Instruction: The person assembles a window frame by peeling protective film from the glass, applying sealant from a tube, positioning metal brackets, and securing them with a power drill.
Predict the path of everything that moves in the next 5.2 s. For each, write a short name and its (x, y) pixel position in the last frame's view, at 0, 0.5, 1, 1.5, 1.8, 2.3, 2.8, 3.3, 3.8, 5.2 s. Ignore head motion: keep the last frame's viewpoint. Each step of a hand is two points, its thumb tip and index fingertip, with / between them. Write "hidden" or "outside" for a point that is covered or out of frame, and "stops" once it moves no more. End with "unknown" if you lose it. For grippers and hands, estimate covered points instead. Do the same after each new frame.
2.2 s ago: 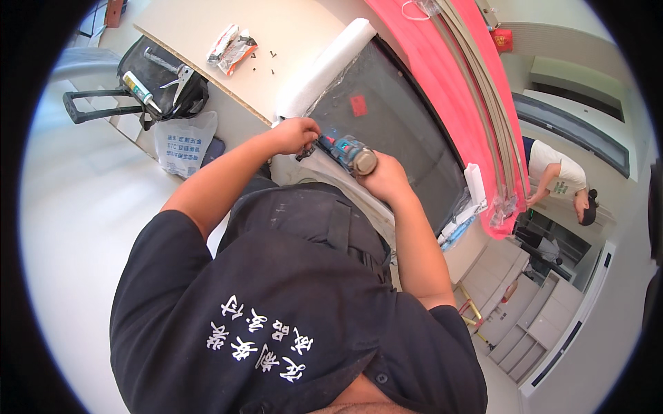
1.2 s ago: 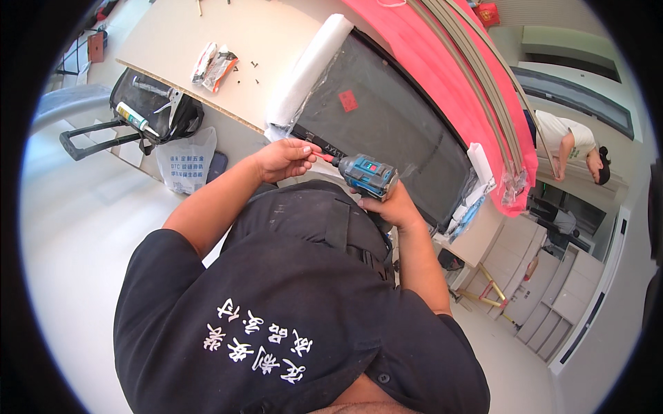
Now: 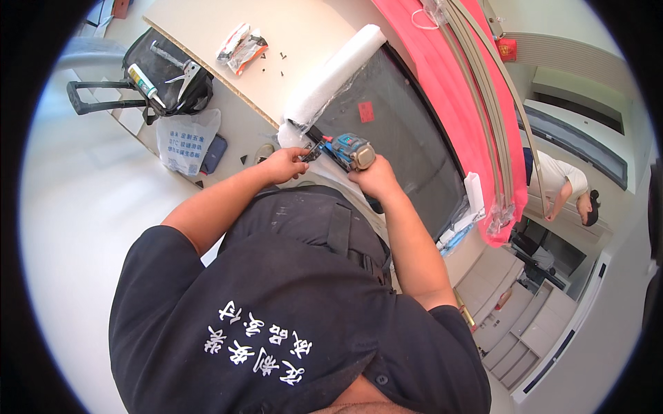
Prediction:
blue cordless drill: (351, 153) (346, 142) (345, 145) (343, 152) (375, 174) (388, 242) (417, 265) (449, 266) (447, 253) (448, 255)
left hand: (306, 167)/(307, 153) (307, 168)/(308, 152) (307, 168)/(308, 152) (310, 153)/(313, 142) (314, 142)/(316, 122) (300, 99)/(284, 82) (284, 103)/(280, 85) (312, 147)/(311, 126) (302, 207)/(307, 194) (313, 215)/(308, 206)
right hand: (352, 174)/(355, 165) (355, 160)/(358, 155) (353, 161)/(355, 154) (354, 170)/(352, 155) (377, 190)/(378, 170) (375, 253)/(384, 246) (402, 261)/(409, 264) (440, 264)/(447, 265) (440, 254)/(444, 256) (428, 238)/(440, 235)

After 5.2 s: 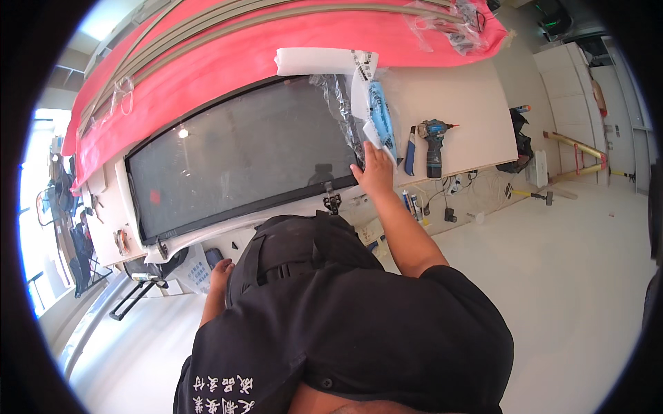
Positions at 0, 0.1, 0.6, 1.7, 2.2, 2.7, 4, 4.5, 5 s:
white foam edge wrap with printed tape: (359, 71) (359, 71) (365, 70) (355, 68) (362, 65) (363, 57) (369, 47) (370, 57) (370, 57)
left hand: (233, 264)/(230, 260) (232, 268)/(230, 264) (237, 274)/(234, 271) (230, 268)/(227, 263) (247, 293)/(246, 290) (249, 294)/(247, 290) (260, 294)/(256, 290) (254, 286)/(250, 282) (254, 287)/(253, 284)
right hand: (355, 165)/(365, 144) (356, 159)/(364, 149) (375, 147)/(380, 147) (312, 129)/(322, 106) (333, 94)/(348, 72) (336, 67)/(341, 60) (348, 59)/(345, 60) (352, 66)/(347, 63) (353, 67)/(354, 60)

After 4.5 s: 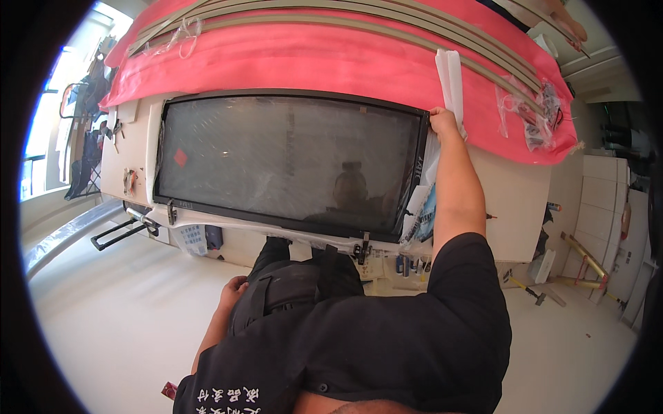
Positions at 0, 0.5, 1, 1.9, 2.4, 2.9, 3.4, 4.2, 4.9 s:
black-framed glass panel: (288, 158) (279, 150) (279, 150) (279, 150) (279, 150) (279, 150) (279, 150) (279, 156) (272, 162)
plain white foam edge wrap: (153, 150) (153, 150) (153, 150) (150, 148) (145, 149) (144, 137) (146, 142) (161, 147) (149, 153)
left hand: (247, 284)/(245, 278) (247, 285)/(246, 280) (204, 228)/(204, 222) (166, 181)/(163, 173) (161, 192)/(162, 182) (178, 122)/(171, 108) (174, 103)/(174, 106) (186, 95)/(188, 95) (187, 103)/(182, 97)
right hand: (427, 117)/(424, 112) (429, 120)/(432, 113) (372, 190)/(374, 185) (248, 229)/(242, 208) (235, 218)/(235, 203) (241, 222)/(237, 208) stops

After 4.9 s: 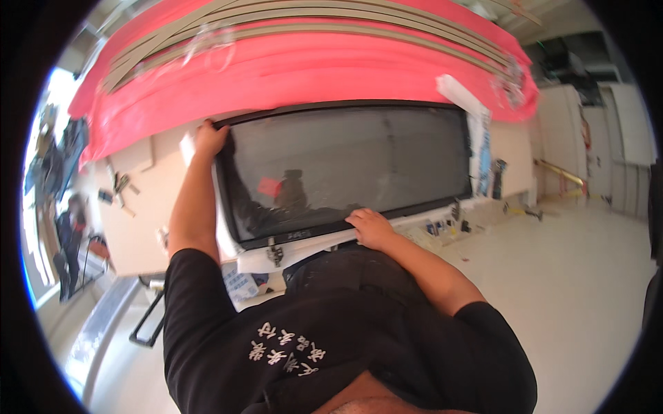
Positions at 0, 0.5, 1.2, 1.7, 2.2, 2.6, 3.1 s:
black-framed glass panel: (348, 168) (350, 157) (372, 158) (373, 156) (381, 156) (409, 163) (454, 162)
left hand: (226, 127)/(211, 122) (234, 180)/(211, 172) (349, 241)/(346, 223) (366, 229)/(368, 216) (371, 228)/(371, 213) (382, 221)/(384, 218) (404, 230)/(410, 231)
right hand: (359, 230)/(351, 219) (431, 190)/(435, 179) (453, 182)/(465, 166) (455, 175)/(461, 168) (470, 170)/(467, 167) (510, 173)/(505, 165) (585, 172)/(572, 152)

